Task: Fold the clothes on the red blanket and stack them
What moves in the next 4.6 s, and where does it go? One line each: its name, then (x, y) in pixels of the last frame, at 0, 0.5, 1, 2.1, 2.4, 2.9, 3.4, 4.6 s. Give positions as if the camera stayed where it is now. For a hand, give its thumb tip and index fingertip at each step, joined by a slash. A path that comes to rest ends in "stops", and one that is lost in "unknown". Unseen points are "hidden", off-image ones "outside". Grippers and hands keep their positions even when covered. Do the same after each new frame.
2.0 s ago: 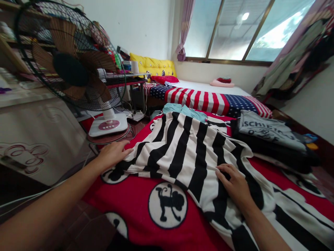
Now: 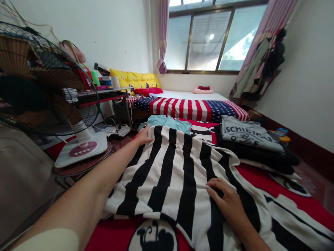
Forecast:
black and white striped shirt: (185, 180) (186, 186) (185, 186) (184, 187) (182, 182) (182, 180) (183, 173) (179, 166)
left hand: (153, 140)/(152, 126) (150, 181)/(153, 181) (141, 168)/(136, 161) (144, 150)/(143, 140) (140, 127)/(141, 121) (172, 148)/(174, 146) (176, 149)/(176, 140) (168, 144)/(167, 139)
right hand: (208, 187)/(206, 188) (208, 186)/(207, 188) (208, 187)/(207, 188) (209, 187)/(207, 188) (210, 186)/(208, 186) (214, 162)/(212, 158) (211, 132)/(213, 129) (183, 127)/(181, 124)

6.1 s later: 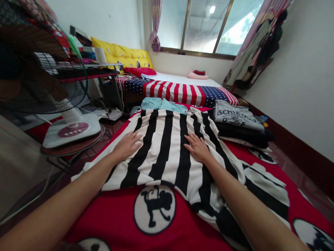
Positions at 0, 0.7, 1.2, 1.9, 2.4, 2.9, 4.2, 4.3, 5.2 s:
black and white striped shirt: (173, 146) (171, 147) (170, 151) (170, 153) (173, 152) (177, 153) (173, 152) (173, 152) (170, 145)
left hand: (141, 144)/(142, 136) (132, 131)/(131, 130) (140, 118)/(139, 117) (184, 152)/(185, 143) (185, 154)/(187, 146) (185, 154)/(187, 145) (155, 196)/(170, 186) (155, 194)/(168, 187) (123, 181)/(133, 174)
right hand: (185, 145)/(185, 136) (186, 144)/(185, 137) (186, 144)/(185, 137) (194, 140)/(192, 137) (227, 140)/(227, 144) (210, 147)/(211, 138) unknown

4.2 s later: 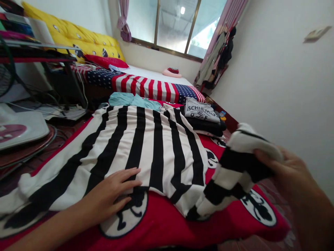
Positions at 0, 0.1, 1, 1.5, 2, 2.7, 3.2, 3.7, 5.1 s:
black and white striped shirt: (144, 148) (144, 148) (142, 142) (138, 143) (142, 138) stops
left hand: (127, 197)/(142, 183) (126, 195)/(141, 184) (85, 190)/(100, 179) unknown

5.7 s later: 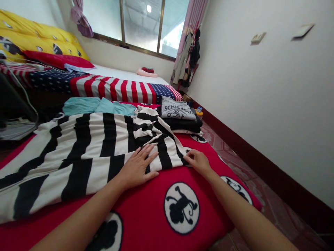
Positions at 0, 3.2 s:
left hand: (158, 173)/(159, 154) (32, 131)/(30, 119)
right hand: (185, 156)/(187, 158) (165, 139)/(161, 137)

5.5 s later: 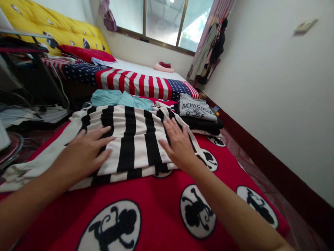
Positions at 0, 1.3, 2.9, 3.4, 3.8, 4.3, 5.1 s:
black and white striped shirt: (130, 143) (135, 167) (140, 170) (143, 166) (142, 168) (135, 184) (141, 166)
right hand: (162, 141)/(163, 124) (220, 182)/(200, 179) (177, 142)/(174, 143) (157, 115)/(164, 106) (183, 93)/(182, 93) (232, 154)/(236, 152) (177, 107)/(175, 104)

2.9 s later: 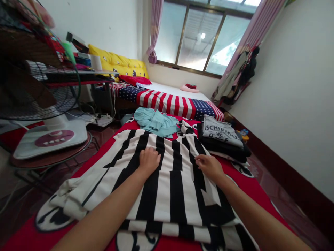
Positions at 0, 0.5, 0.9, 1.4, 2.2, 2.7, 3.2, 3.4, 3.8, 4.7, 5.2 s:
black and white striped shirt: (163, 178) (162, 176) (163, 177) (160, 188) (164, 174) (163, 179) (161, 181) (159, 180) (154, 174) (158, 174) (160, 180)
left hand: (159, 153)/(156, 157) (159, 151)/(158, 156) (157, 148)/(158, 148) (150, 148)/(155, 141) (147, 132)/(149, 131) (155, 156)/(159, 150) (157, 163)/(158, 147) (157, 164)/(159, 148) (148, 168)/(153, 159) (136, 136)/(139, 135) (122, 143)/(130, 143)
right hand: (199, 160)/(195, 160) (181, 131)/(188, 124) (208, 116)/(207, 115) (260, 186)/(265, 185) (201, 128)/(199, 125) (188, 145)/(188, 142) (184, 140)/(186, 136) (186, 137)/(188, 136) (172, 152)/(171, 144) (191, 134)/(188, 126) (211, 141)/(204, 137)

